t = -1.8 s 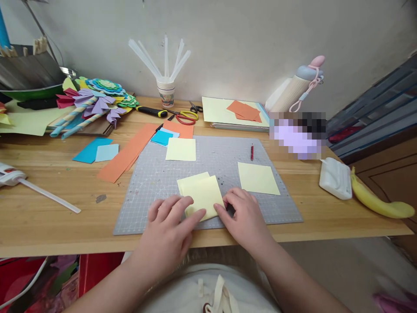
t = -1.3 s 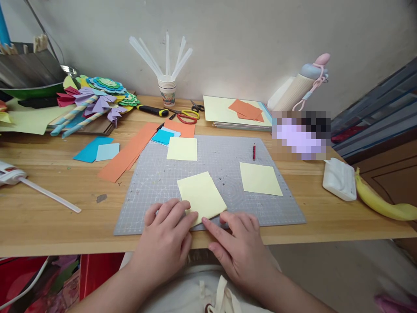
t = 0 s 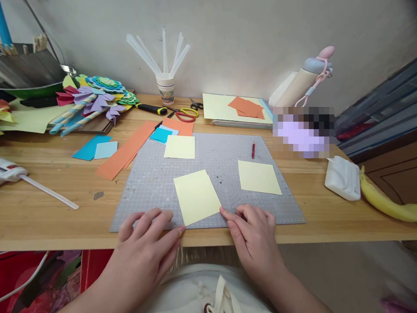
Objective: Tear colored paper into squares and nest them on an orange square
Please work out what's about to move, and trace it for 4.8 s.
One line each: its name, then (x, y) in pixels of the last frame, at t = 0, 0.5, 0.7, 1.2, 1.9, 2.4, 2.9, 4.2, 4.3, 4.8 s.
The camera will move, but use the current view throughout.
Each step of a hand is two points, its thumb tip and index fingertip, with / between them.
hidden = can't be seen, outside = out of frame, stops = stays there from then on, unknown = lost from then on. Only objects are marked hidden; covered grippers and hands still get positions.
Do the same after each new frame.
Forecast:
pale yellow paper sheet: (197, 197) (199, 197) (203, 202) (214, 210) (207, 190) (208, 191) (207, 191) (239, 205) (238, 205) (230, 204)
pale yellow paper square: hidden hidden hidden hidden hidden hidden hidden (182, 180) (177, 158) (176, 150)
left hand: (178, 235)/(184, 234) (194, 197)/(187, 184) (194, 197)/(193, 201) (181, 205)/(184, 234) (188, 189)/(196, 180) (189, 188)/(197, 174) (188, 190)/(195, 177) (183, 167)/(179, 165) (180, 149)/(177, 148) (213, 181)/(217, 156)
right hand: (234, 223)/(221, 214) (231, 226)/(221, 209) (246, 211)/(236, 195) (231, 173)/(223, 155) (238, 171)/(238, 165) (235, 173)/(235, 168) (238, 174)/(240, 169) (261, 203)/(261, 200) (260, 203)/(260, 200) (254, 201)/(249, 201)

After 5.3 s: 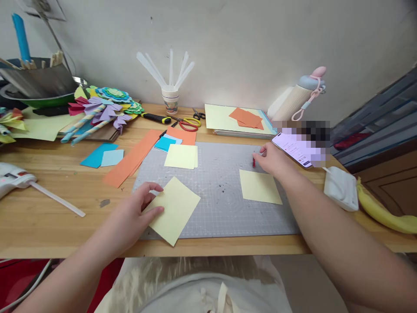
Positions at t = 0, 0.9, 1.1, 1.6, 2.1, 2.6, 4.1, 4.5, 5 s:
pale yellow paper sheet: (174, 209) (154, 198) (156, 202) (153, 216) stops
short red pencil: (254, 160) (205, 186) (191, 188) (177, 187) stops
left hand: (164, 204)/(162, 195) (139, 234)/(142, 206) (146, 256)/(147, 222) (123, 256)/(127, 241) (122, 259)/(130, 240) stops
right hand: (255, 158)/(259, 155) (202, 179)/(207, 186) (176, 193)/(193, 188) (171, 200)/(178, 193) stops

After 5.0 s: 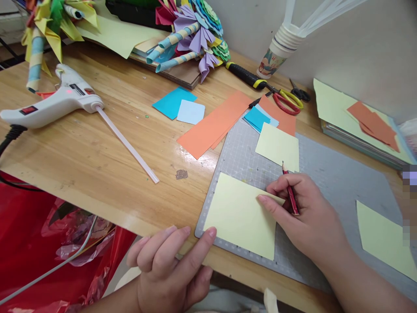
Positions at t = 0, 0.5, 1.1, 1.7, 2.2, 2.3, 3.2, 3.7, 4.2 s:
pale yellow paper sheet: (242, 215) (248, 213) (262, 207) (262, 207) (260, 207) (260, 207) (259, 207) (243, 210) (230, 206)
short red pencil: (291, 190) (301, 185) (330, 266) (315, 279) (315, 281) (316, 279) (313, 275) hidden outside
left hand: (208, 264)/(210, 233) (222, 253)/(217, 249) (254, 231)/(257, 241) (253, 232)/(269, 247) (254, 233)/(265, 247) (253, 233)/(265, 247) (252, 232)/(265, 246) (247, 207)/(243, 192) (257, 214)/(253, 184)
right hand: (264, 195)/(275, 193) (280, 193)/(284, 180) (305, 256)/(288, 252) (283, 262)/(294, 278) (283, 265)/(294, 282) (284, 264)/(293, 280) (284, 261)/(290, 276) outside outside

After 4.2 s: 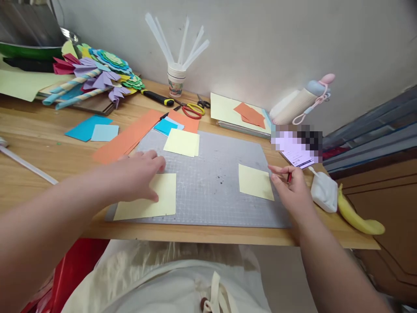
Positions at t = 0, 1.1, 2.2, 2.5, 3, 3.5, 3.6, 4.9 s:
pale yellow paper sheet: (150, 198) (217, 154) (211, 158) stops
pale yellow paper rectangle: (255, 182) (254, 192) (141, 200) (159, 171) (157, 199) (155, 199) (155, 199) (150, 197)
short red pencil: (289, 177) (265, 169) (168, 167) (183, 162) (184, 192) (184, 189) (184, 190) (158, 166)
left hand: (158, 195)/(159, 176) (223, 167)/(222, 150) (115, 183)/(114, 148) (111, 227)/(124, 216) (130, 238)/(137, 219) (109, 243)/(111, 220) (109, 243)/(111, 218) (114, 240)/(124, 223)
right hand: (269, 176)/(278, 173) (255, 181)/(262, 172) (153, 181)/(164, 173) (167, 169)/(180, 164) (165, 194)/(181, 193) (169, 193)/(183, 195) (169, 192)/(182, 195) (150, 175)/(154, 170)

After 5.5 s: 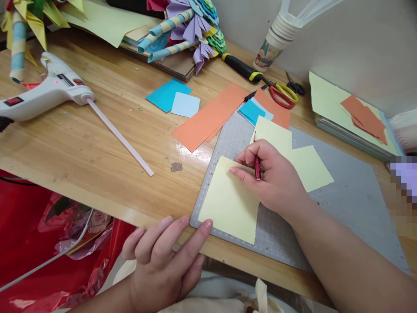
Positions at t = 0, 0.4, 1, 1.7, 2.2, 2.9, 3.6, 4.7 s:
short red pencil: (257, 163) (255, 161) (253, 161) (253, 160) (254, 160) (255, 160) (262, 157) (247, 154)
left hand: (200, 249)/(206, 225) (200, 250)/(206, 226) (198, 247)/(206, 224) (199, 247)/(206, 225) (197, 247)/(205, 225) (201, 248)/(208, 225) (225, 221)/(220, 226) (218, 216)/(225, 207)
right hand: (236, 171)/(251, 167) (235, 169)/(249, 165) (234, 168)/(244, 165) (235, 167)/(245, 165) (235, 167)/(245, 165) (234, 167)/(245, 165) (295, 132)/(247, 150) (223, 149)/(248, 162)

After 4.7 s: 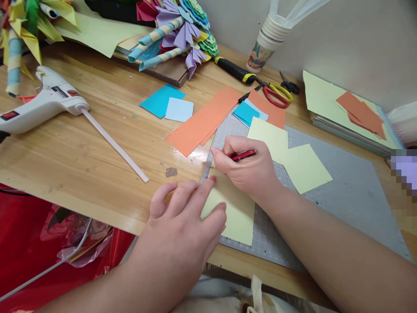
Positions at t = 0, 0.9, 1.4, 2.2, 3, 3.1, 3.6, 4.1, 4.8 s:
pale yellow paper rectangle: (231, 207) (232, 207) (232, 203) (236, 213) (155, 240) hidden hidden hidden hidden
short red pencil: (240, 157) (239, 158) (263, 152) (286, 189) (392, 178) (391, 176) (371, 174) (377, 177) outside
left hand: (214, 221)/(221, 211) (216, 222)/(220, 212) (219, 220)/(221, 212) (224, 241)/(227, 228) (170, 230)/(170, 206) (173, 227)/(170, 210) (198, 235)/(194, 221) unknown
right hand: (216, 153)/(241, 165) (216, 153)/(242, 166) (220, 142)/(243, 160) (236, 187)/(250, 178) (369, 168)/(359, 167) (365, 168)/(354, 166) (354, 171)/(343, 161) (367, 178)/(359, 158) (350, 155)/(339, 149)

